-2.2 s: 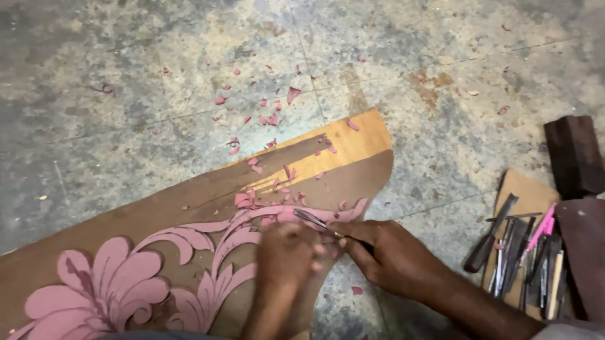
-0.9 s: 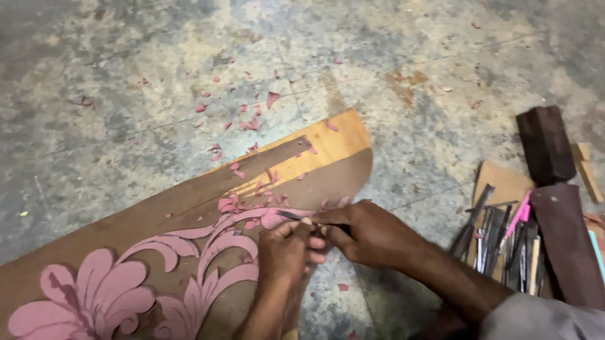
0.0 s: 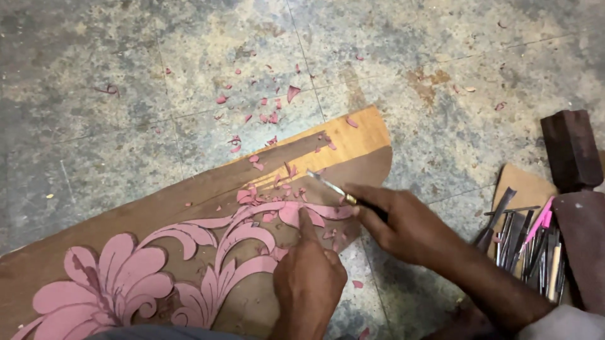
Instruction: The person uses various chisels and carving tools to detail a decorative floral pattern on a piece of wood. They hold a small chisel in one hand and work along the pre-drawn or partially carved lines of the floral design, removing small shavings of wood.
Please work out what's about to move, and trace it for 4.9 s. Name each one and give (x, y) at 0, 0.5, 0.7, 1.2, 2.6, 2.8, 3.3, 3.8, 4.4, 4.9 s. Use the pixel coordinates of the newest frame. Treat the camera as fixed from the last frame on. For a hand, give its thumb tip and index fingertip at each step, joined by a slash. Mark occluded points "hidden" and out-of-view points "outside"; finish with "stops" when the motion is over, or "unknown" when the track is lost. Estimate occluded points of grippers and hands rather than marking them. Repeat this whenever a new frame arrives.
small chisel with black handle and brass ferrule: (350, 198) (349, 233) (349, 236) (346, 232) (334, 220) (339, 221) (326, 217) (343, 221) (338, 225) (337, 231)
left hand: (328, 252)/(296, 205) (336, 228)/(343, 237) (335, 227)/(341, 237) (331, 227)/(340, 237) (318, 216)/(328, 224) (320, 217)/(331, 223) (315, 222)/(322, 226) (326, 235)/(326, 237) (329, 225)/(338, 235) (328, 229)/(337, 237)
right hand: (356, 211)/(345, 187) (355, 242)/(339, 224) (353, 243)/(335, 225) (353, 239)/(336, 225) (348, 228)/(326, 217) (353, 228)/(328, 217) (332, 227)/(317, 217) (350, 231)/(336, 212) (348, 234)/(331, 220) (344, 240)/(327, 224)

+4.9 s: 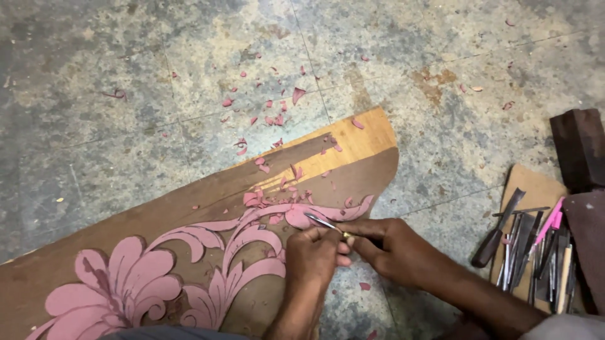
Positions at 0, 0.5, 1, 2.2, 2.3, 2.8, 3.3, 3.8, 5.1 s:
small chisel with black handle and brass ferrule: (345, 234) (353, 236) (351, 231) (340, 246) (339, 248) (339, 245) (340, 242) stops
left hand: (336, 232)/(345, 240) (344, 233)/(354, 244) (341, 228)/(348, 239) (320, 230)/(327, 241) stops
right hand: (352, 244)/(336, 228) (362, 245)/(344, 227) (360, 238)/(341, 223) (349, 259)/(331, 232) stops

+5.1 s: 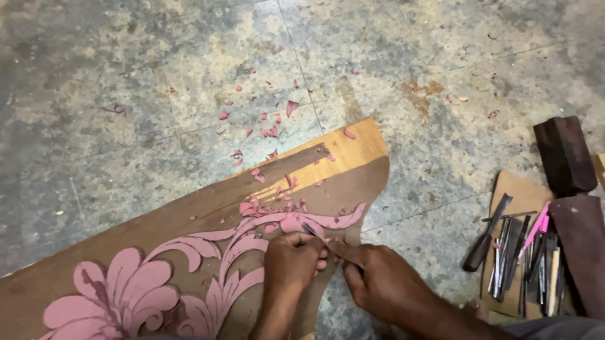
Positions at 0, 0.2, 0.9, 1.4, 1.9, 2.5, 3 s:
small chisel with black handle and brass ferrule: (336, 248) (337, 247) (331, 245) (351, 204) (341, 251) (331, 256) (337, 248)
left hand: (318, 240)/(324, 249) (318, 236)/(322, 245) (311, 231)/(317, 241) (329, 269)/(294, 218) (313, 240)/(315, 244) (313, 234)/(312, 238) (317, 232)/(318, 235)
right hand: (347, 269)/(324, 241) (347, 263)/(326, 237) (343, 258)/(322, 237) (355, 216)/(343, 193) (347, 258)/(331, 233) (332, 271)/(322, 238) (345, 262)/(328, 235)

